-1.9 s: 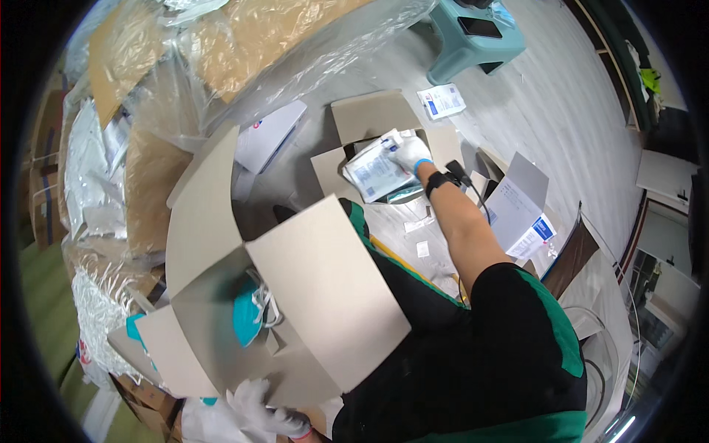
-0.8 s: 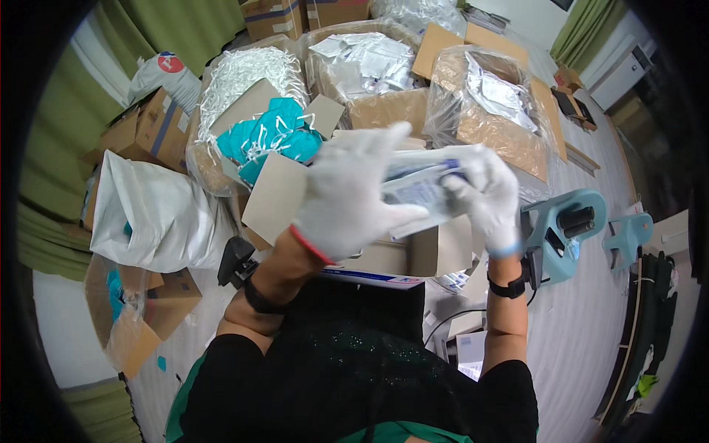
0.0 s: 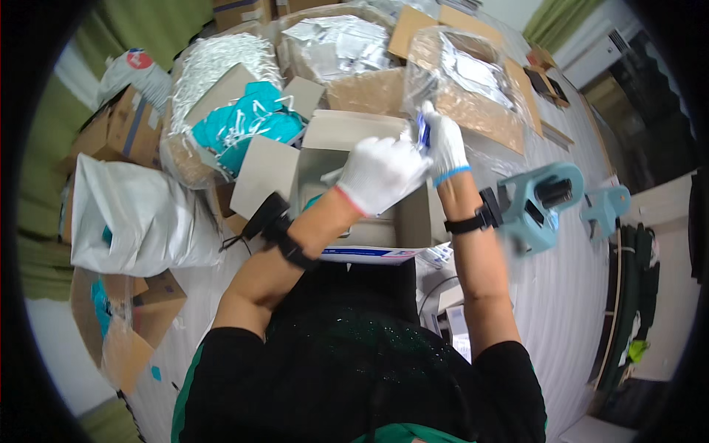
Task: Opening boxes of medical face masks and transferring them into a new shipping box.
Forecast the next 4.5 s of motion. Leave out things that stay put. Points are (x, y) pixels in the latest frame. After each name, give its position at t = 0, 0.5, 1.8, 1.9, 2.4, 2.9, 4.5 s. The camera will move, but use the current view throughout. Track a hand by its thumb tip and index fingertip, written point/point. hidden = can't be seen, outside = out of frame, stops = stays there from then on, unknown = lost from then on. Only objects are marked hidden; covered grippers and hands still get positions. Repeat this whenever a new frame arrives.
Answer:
bunch of plastic mask packets: (421, 135) (376, 208) (402, 181) (422, 172) (394, 200) (418, 179) hidden
bunch of teal face masks: hidden hidden (395, 185) (416, 179) (393, 211) (391, 211) (345, 223)
left hand: (423, 170)/(411, 171) (329, 160)/(347, 166) (314, 174)/(326, 176) (315, 175)/(327, 176) (322, 176)/(333, 173) (349, 189)/(357, 187) (351, 229)/(352, 220)
right hand: (426, 104)/(418, 111) (450, 109)/(437, 118) (454, 161)/(454, 161) (465, 161)/(463, 160) (444, 179)/(437, 169) (461, 159)/(460, 162) (439, 54)/(435, 57)

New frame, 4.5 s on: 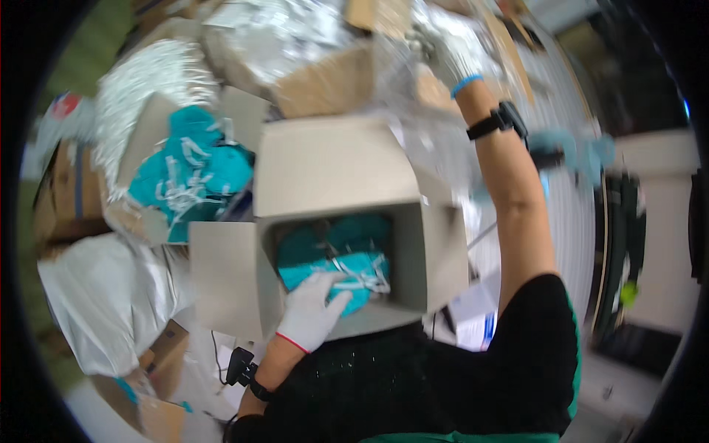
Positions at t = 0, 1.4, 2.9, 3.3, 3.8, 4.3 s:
bunch of plastic mask packets: hidden (424, 234) (402, 207) (359, 265) (353, 276) (336, 305)
left hand: (345, 296)/(342, 279) (323, 304)/(322, 302) (412, 259)/(399, 262) (317, 221)/(339, 221) (333, 233)/(362, 228) (344, 257)/(368, 258)
right hand: (423, 26)/(416, 28) (443, 241)/(443, 238) (404, 151)/(402, 144) (418, 178)/(427, 155) (402, 320)/(394, 286) (372, 311)/(346, 303)

